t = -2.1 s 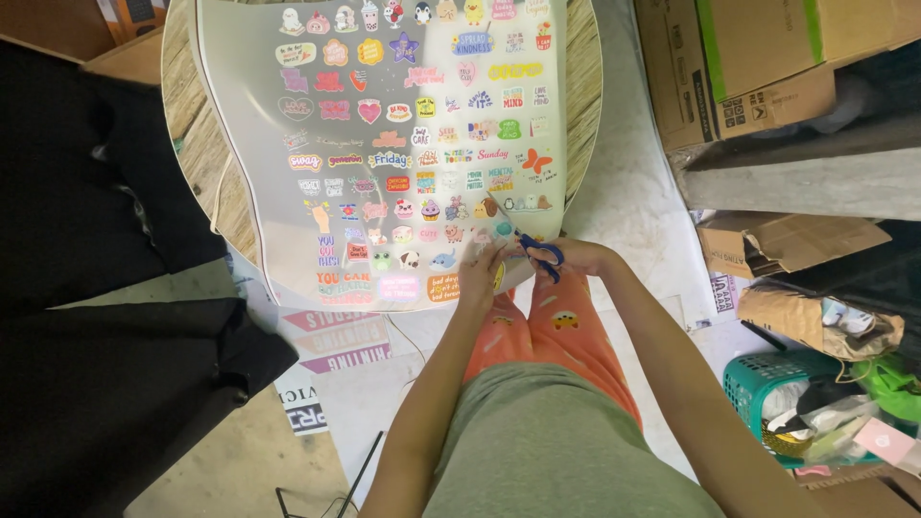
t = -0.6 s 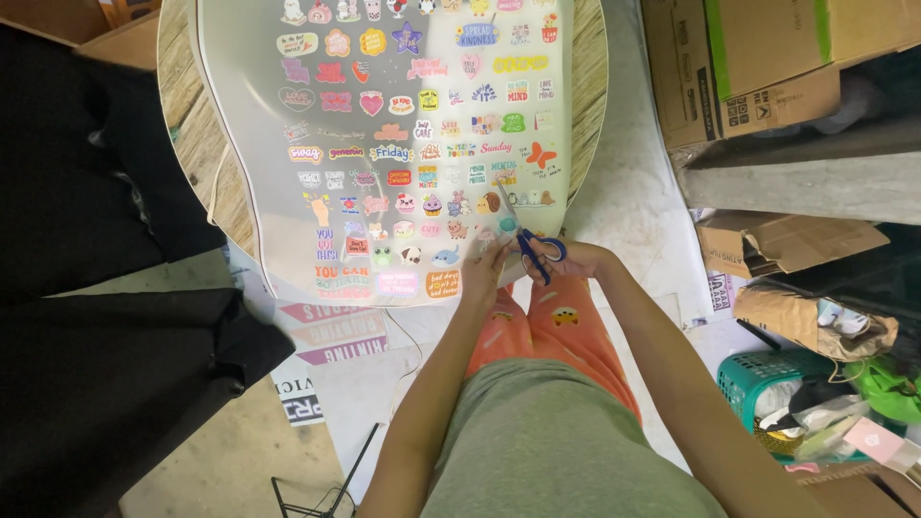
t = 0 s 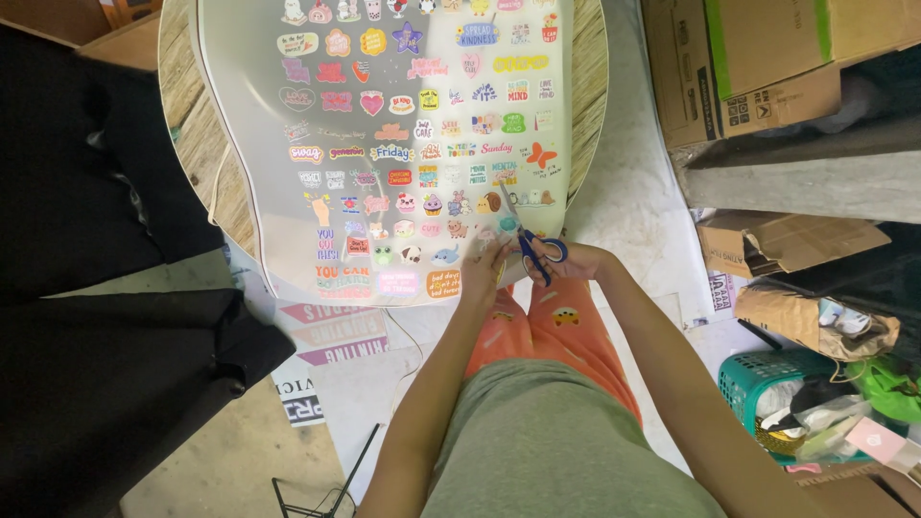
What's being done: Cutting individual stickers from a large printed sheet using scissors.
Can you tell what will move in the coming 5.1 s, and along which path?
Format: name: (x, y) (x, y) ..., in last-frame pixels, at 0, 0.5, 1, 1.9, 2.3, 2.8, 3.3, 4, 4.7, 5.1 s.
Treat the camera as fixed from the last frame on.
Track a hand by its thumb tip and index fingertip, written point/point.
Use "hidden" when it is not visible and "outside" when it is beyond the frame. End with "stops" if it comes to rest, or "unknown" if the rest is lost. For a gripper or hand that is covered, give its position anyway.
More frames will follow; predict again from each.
blue-handled scissors: (524, 235) (525, 235) (527, 235) (521, 239) (521, 238) (518, 236) (515, 237) (509, 228) (526, 213) (533, 203)
right hand: (534, 239)/(532, 266) (533, 240)/(539, 261) (534, 242)/(539, 261) (524, 240)/(515, 251) (533, 243)/(516, 268) (521, 234)/(512, 257) (518, 234)/(510, 257) (511, 234)/(514, 254) (534, 220)/(547, 231) (546, 208)/(561, 217)

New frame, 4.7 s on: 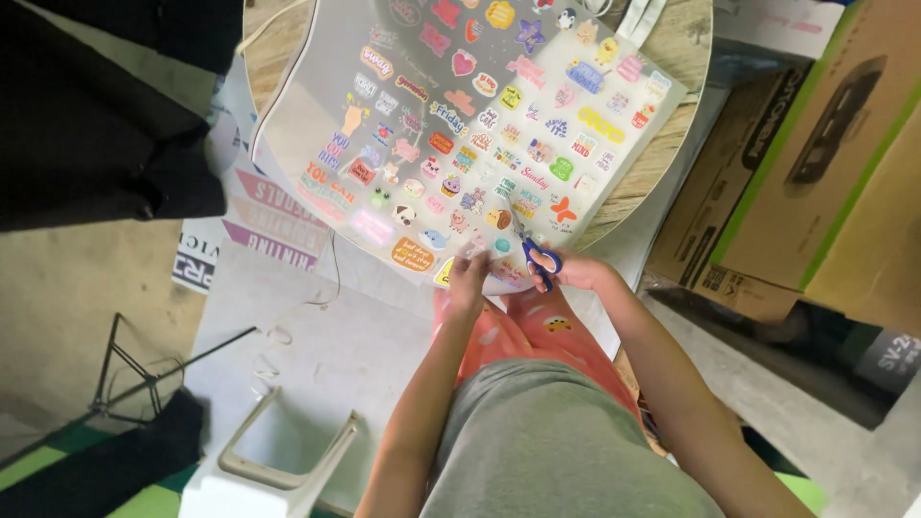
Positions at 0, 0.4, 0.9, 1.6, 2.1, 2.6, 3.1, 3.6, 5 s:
blue-handled scissors: (527, 243) (537, 239) (541, 236) (539, 231) (535, 228) (538, 227) (560, 212) (569, 202) (570, 193)
large translucent sticker sheet: (462, 115) (468, 118) (470, 121) (475, 118) (483, 117) (489, 117) (508, 114) (522, 115) (528, 108)
left hand: (480, 255)/(479, 248) (483, 257)/(480, 249) (495, 255)/(479, 254) (500, 253)/(477, 242) (504, 254)/(482, 240) (511, 258)/(492, 245) (527, 252)/(506, 240) (541, 250)/(514, 237) (549, 248)/(524, 237)
right hand: (530, 253)/(533, 270) (544, 250)/(551, 266) (550, 246)/(559, 262) (548, 240)/(557, 256) (541, 234)/(547, 252) (539, 231)/(546, 249) (564, 216)/(573, 231) (575, 202)/(586, 217) (574, 193)/(584, 211)

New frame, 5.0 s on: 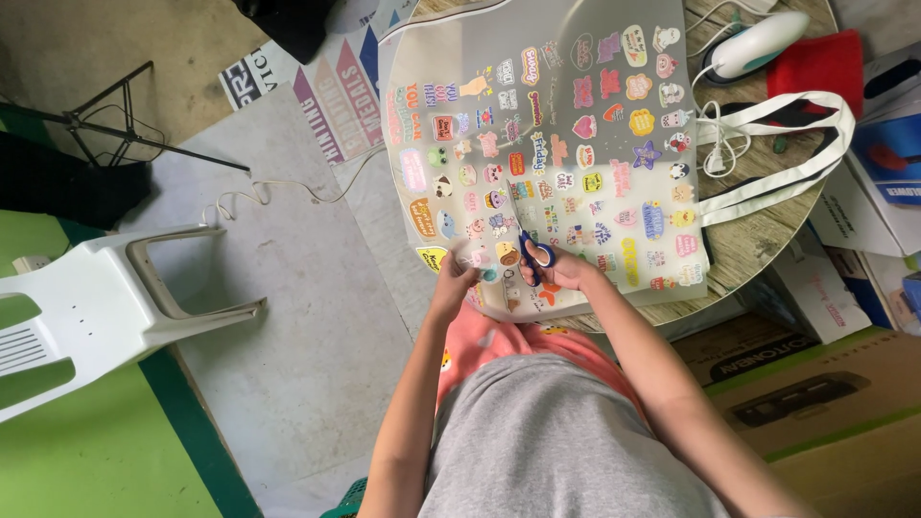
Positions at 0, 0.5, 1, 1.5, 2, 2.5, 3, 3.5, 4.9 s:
large translucent sticker sheet: (551, 152) (550, 151) (549, 155) (547, 158) (545, 160) (545, 162) (540, 163) (537, 165) (532, 171)
left hand: (477, 269)/(468, 246) (473, 255)/(467, 244) (474, 256)/(463, 238) (469, 261)/(459, 240) (455, 262)/(456, 249) (457, 265)/(434, 244) (453, 264)/(445, 238) (449, 267)/(439, 239) (449, 275)/(436, 248)
right hand: (528, 242)/(525, 263) (529, 246)/(530, 266) (534, 244)/(535, 266) (534, 249)/(541, 265) (537, 251)/(544, 266) (539, 251)/(550, 266) (545, 251)/(556, 260) (546, 241)/(562, 247) (534, 236)/(553, 233)

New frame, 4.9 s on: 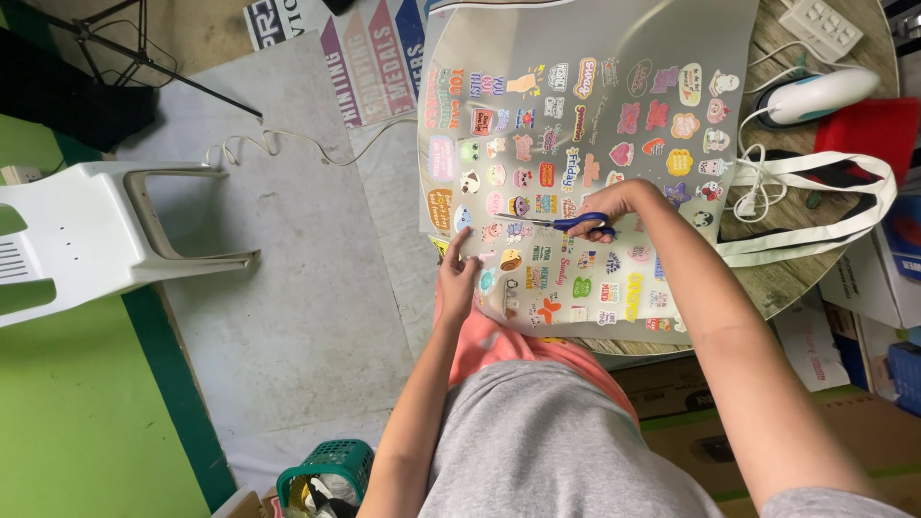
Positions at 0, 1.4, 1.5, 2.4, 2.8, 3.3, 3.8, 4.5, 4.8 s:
blue-handled scissors: (558, 224) (552, 226) (552, 225) (549, 226) (548, 227) (545, 228) (543, 232) (533, 238) (531, 241)
right hand: (569, 237)/(590, 239) (566, 240)/(586, 236) (566, 241)/(586, 238) (562, 241)/(586, 235) (562, 242)/(587, 236) (555, 243)/(581, 238) (554, 252)/(574, 246) (548, 247)/(555, 265) (540, 262)/(553, 266)

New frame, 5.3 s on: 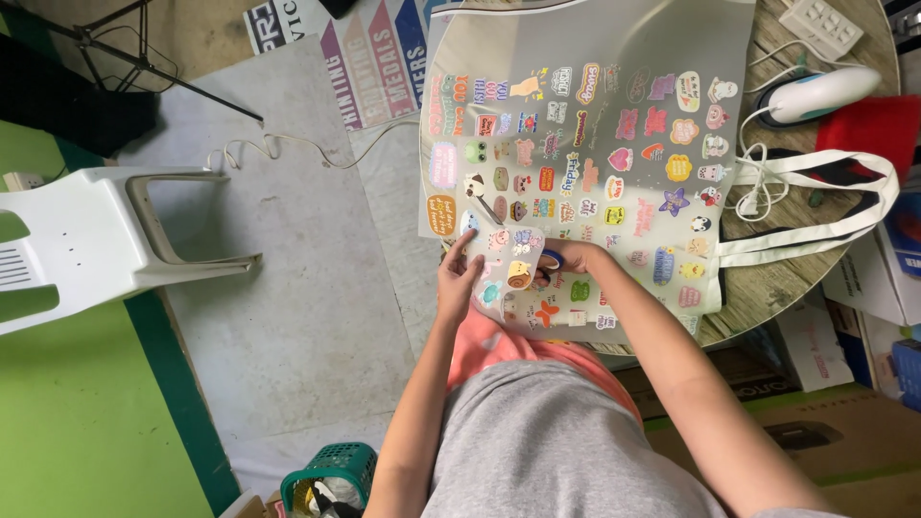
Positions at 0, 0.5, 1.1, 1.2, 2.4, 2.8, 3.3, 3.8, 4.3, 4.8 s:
blue-handled scissors: (524, 246) (518, 234) (516, 207) (521, 198) (500, 186) (493, 192) (495, 197) (501, 184) (503, 178) (495, 181)
large translucent sticker sheet: (583, 174) (589, 159) (584, 116) (588, 103) (606, 109) (603, 119) (605, 116) (604, 119) (600, 121) (599, 125)
left hand: (483, 258)/(473, 232) (488, 242)/(479, 213) (484, 148)/(484, 123) (488, 143)/(491, 117) (497, 157)/(502, 118) (495, 163)/(499, 129) (492, 145)/(495, 118) (490, 146)/(494, 120) (487, 150)/(492, 124) (490, 156)/(494, 132)
right hand: (538, 274)/(535, 271) (519, 258)/(512, 254) (530, 228)/(524, 228) (531, 219)/(524, 220) (504, 189)/(499, 197) (493, 188)/(492, 198) stops

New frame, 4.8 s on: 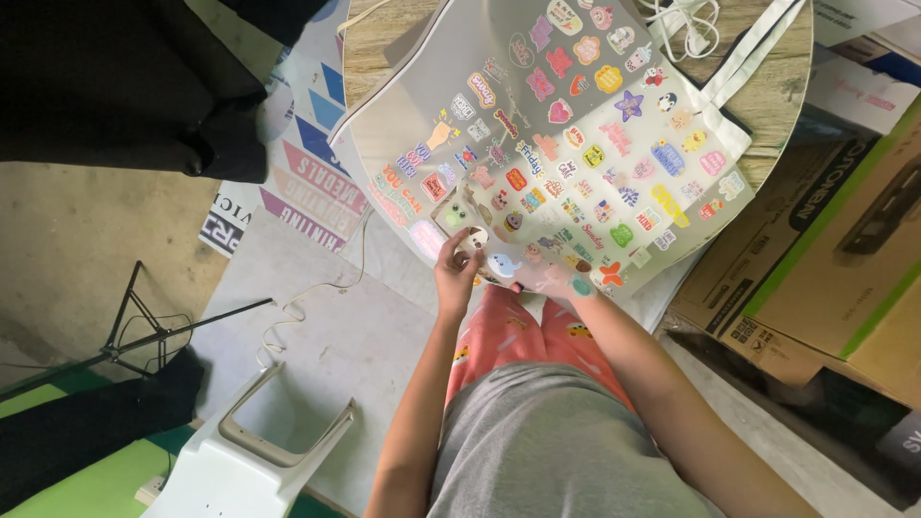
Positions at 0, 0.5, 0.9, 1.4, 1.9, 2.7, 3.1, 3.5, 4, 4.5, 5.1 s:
blue-handled scissors: (499, 263) (498, 261) (492, 257) (488, 255) (480, 249) (477, 249) (474, 248) (472, 248) (473, 248) (473, 249) (481, 253)
left hand: (481, 253)/(467, 231) (469, 220)/(462, 203) (469, 221)/(462, 207) (471, 225)/(463, 210) (472, 226)/(464, 211) (471, 229)/(466, 214) stops
right hand: (504, 268)/(504, 275) (493, 264)/(502, 278) (490, 260)/(496, 279) (486, 259)/(489, 278) (475, 255)/(474, 266) (476, 252)/(470, 269) (472, 250)/(462, 262) (470, 252)/(462, 265) (473, 246)/(461, 256) (470, 246)/(459, 257) (478, 254)/(474, 266)

